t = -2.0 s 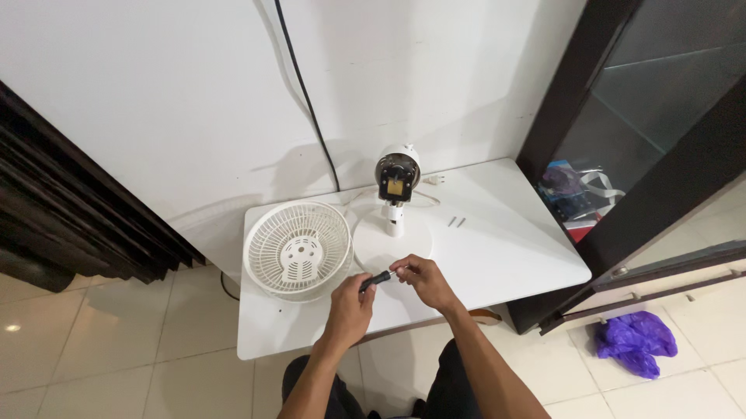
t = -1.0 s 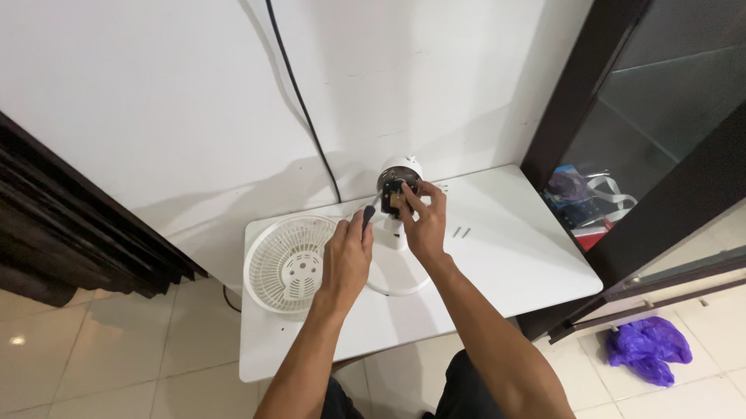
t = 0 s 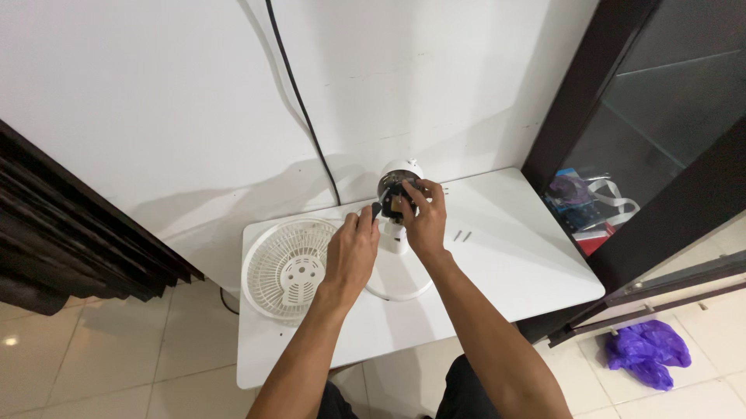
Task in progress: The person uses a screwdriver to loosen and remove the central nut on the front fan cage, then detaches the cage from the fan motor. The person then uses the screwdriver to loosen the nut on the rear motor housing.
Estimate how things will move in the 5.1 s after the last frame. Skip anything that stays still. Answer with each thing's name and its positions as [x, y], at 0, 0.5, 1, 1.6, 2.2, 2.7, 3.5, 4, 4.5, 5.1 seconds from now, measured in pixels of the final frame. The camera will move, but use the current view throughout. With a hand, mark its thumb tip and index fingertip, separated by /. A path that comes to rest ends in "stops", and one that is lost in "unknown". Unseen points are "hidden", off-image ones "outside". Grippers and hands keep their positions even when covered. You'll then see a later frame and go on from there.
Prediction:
left hand: [377, 225]/[368, 208] [377, 224]/[369, 208] [374, 224]/[367, 206] [368, 228]/[369, 205] [365, 224]/[370, 203] [382, 216]/[367, 220] [366, 237]/[367, 212] [376, 218]/[363, 209] stops

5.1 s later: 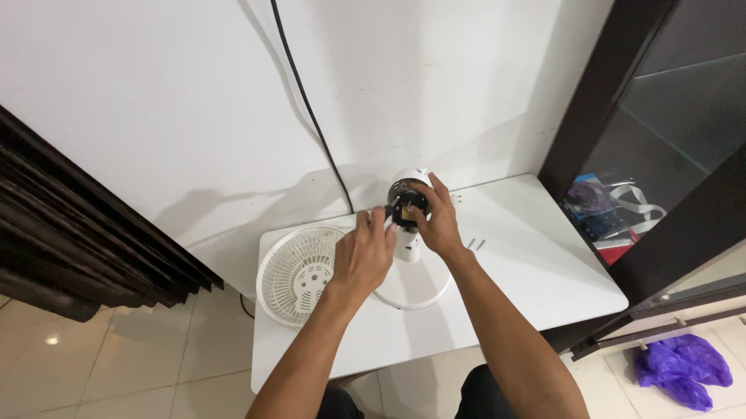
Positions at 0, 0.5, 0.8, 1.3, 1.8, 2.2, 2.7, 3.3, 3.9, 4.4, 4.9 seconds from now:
left hand: [391, 229]/[379, 214] [391, 227]/[376, 224] [388, 232]/[374, 211] [392, 229]/[378, 217] [390, 224]/[374, 217] [386, 245]/[379, 216] [389, 223]/[373, 224] [390, 235]/[378, 220] [391, 221]/[373, 226] [388, 241]/[375, 220] [392, 234]/[375, 226]

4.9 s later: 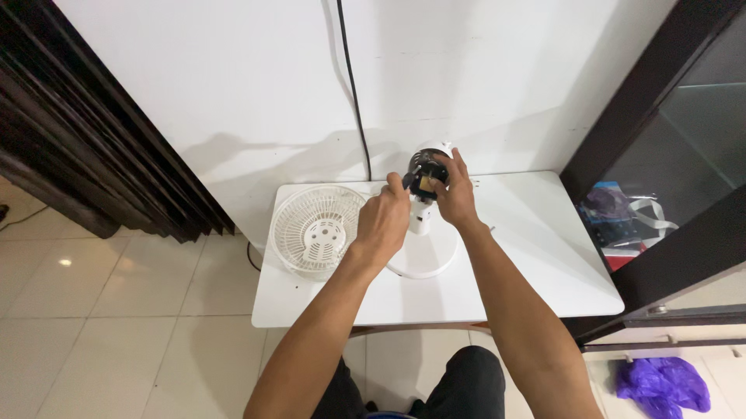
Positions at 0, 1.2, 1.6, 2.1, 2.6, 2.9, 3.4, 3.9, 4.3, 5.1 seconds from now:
left hand: [409, 199]/[394, 188] [411, 204]/[397, 181] [403, 214]/[400, 184] [414, 204]/[400, 177] [407, 208]/[397, 187] [412, 200]/[397, 188] [417, 208]/[403, 188] [414, 188]/[398, 184] [416, 198]/[401, 176] [410, 194]/[398, 176]

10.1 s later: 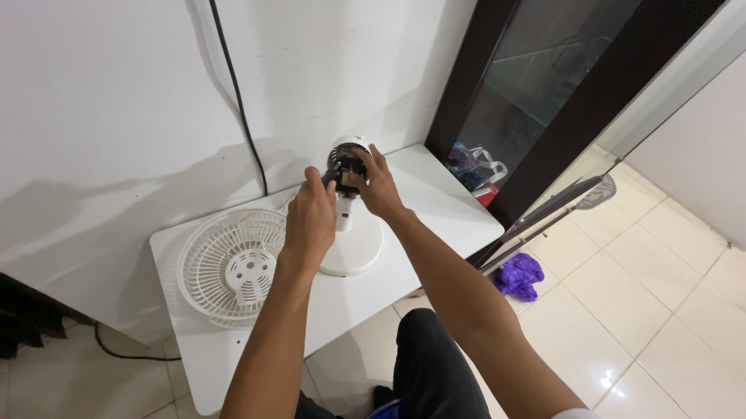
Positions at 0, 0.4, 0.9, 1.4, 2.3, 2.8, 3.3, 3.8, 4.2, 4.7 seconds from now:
left hand: [334, 183]/[318, 180] [336, 189]/[322, 170] [335, 182]/[320, 179] [335, 181]/[322, 178] [337, 176]/[321, 177] [337, 180]/[324, 177] [337, 186]/[323, 170] [333, 190]/[319, 182] [332, 193]/[317, 182] [332, 200]/[324, 183]
right hand: [352, 175]/[356, 147] [353, 176]/[355, 148] [353, 176]/[355, 149] [352, 178]/[355, 150] [353, 176]/[354, 148] [352, 177]/[355, 149] [350, 177]/[353, 148] [349, 189]/[347, 193] [334, 180]/[315, 184] [336, 175]/[322, 187]

